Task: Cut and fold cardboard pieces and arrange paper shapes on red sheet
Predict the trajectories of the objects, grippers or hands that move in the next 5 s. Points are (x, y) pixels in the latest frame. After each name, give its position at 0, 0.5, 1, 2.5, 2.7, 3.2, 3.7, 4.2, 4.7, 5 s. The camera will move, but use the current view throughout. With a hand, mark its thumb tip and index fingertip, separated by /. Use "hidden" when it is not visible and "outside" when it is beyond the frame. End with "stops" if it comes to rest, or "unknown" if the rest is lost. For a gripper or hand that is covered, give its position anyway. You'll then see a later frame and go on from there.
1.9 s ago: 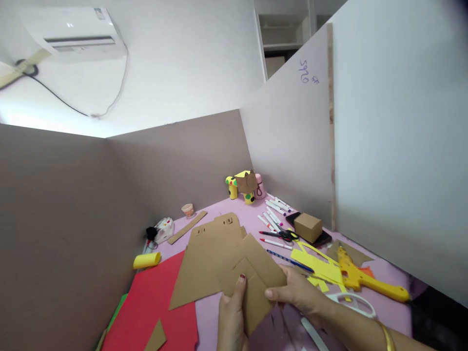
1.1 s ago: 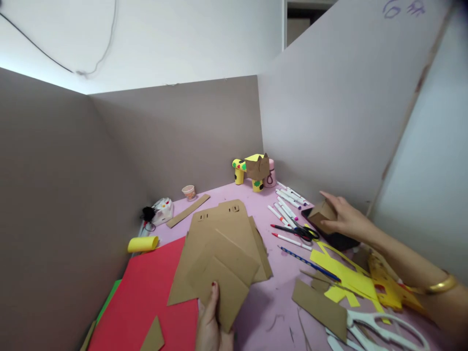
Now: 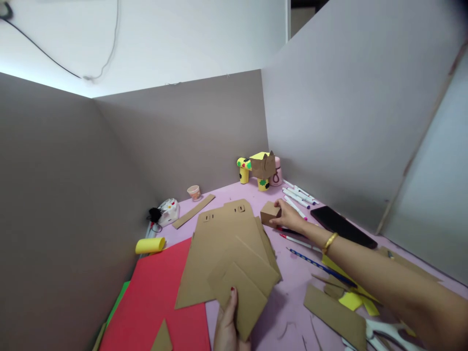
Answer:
stack of cardboard rectangles: (244, 285) (243, 283) (249, 284) (271, 292) (278, 303) (272, 296) (271, 295) (271, 297) (276, 303) (278, 310)
left hand: (239, 290)/(229, 279) (239, 290)/(230, 279) (244, 291)/(234, 276) (264, 301)/(277, 287) (268, 304)/(280, 289) (268, 304)/(262, 282) (267, 303)/(254, 279) (266, 307)/(252, 282) (265, 315)/(238, 284) (266, 330)/(242, 304)
right hand: (272, 222)/(274, 208) (277, 222)/(269, 205) (288, 228)/(283, 224) outside outside (299, 316)/(291, 333) (294, 317)/(287, 329) (292, 328)/(287, 333) (296, 341)/outside outside

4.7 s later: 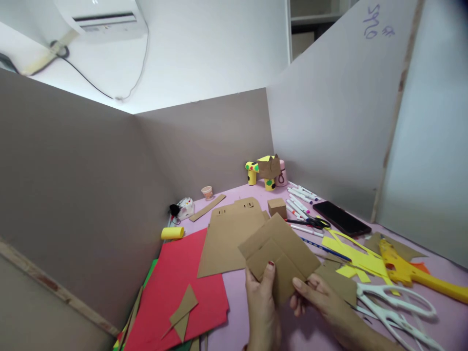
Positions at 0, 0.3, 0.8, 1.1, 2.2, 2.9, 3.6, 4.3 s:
stack of cardboard rectangles: (279, 258) (280, 260) (282, 258) (279, 271) (286, 324) (284, 324) (279, 329) (280, 330)
left hand: (270, 262)/(249, 250) (271, 269)/(252, 257) (265, 260)/(252, 256) (262, 261)/(252, 260) (273, 350)/(278, 325) (275, 348)/(278, 327) (269, 332)/(254, 307) (264, 342)/(256, 311)
right hand: (293, 279)/(294, 294) (296, 284)/(296, 299) (294, 285)/(295, 313) (297, 297)/(287, 308) (316, 335)/(324, 341) (317, 339)/(314, 336) (318, 342)/(312, 336) (310, 323)/(299, 295)

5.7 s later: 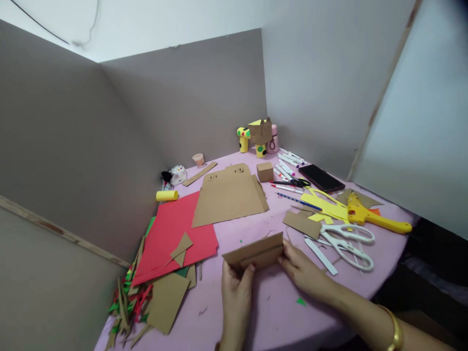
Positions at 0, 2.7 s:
left hand: (251, 263)/(239, 251) (243, 259)/(239, 265)

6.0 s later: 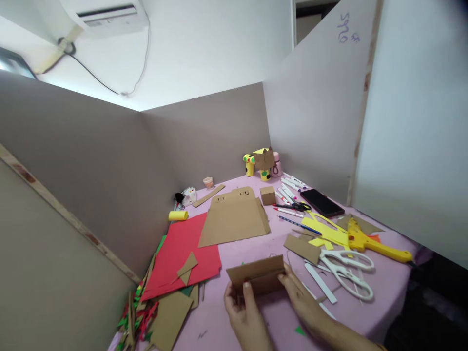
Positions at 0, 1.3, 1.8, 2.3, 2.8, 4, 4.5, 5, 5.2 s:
stack of cardboard rectangles: (257, 275) (258, 274) (256, 266) (250, 277) (259, 286) (259, 296) (262, 291) (263, 289) (267, 292)
left hand: (241, 281)/(234, 280) (244, 276)/(234, 272) (258, 272)/(244, 261) (247, 273)/(243, 265) (253, 278)/(265, 277) (249, 288)/(247, 278) (239, 286)/(250, 283) (250, 287)/(249, 279) (248, 290)/(248, 278)

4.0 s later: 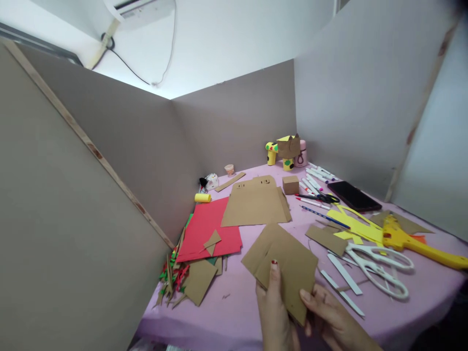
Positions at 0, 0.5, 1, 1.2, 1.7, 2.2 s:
left hand: (271, 261)/(267, 254) (261, 259)/(271, 258) (271, 262)/(269, 256) (269, 264)/(268, 255) (273, 260)/(279, 259) (277, 263)/(287, 265)
right hand: (300, 293)/(296, 304) (297, 292)/(292, 301) (294, 294)/(288, 304) (295, 301)/(288, 309) (312, 271)/(293, 309) (300, 313)/(292, 307)

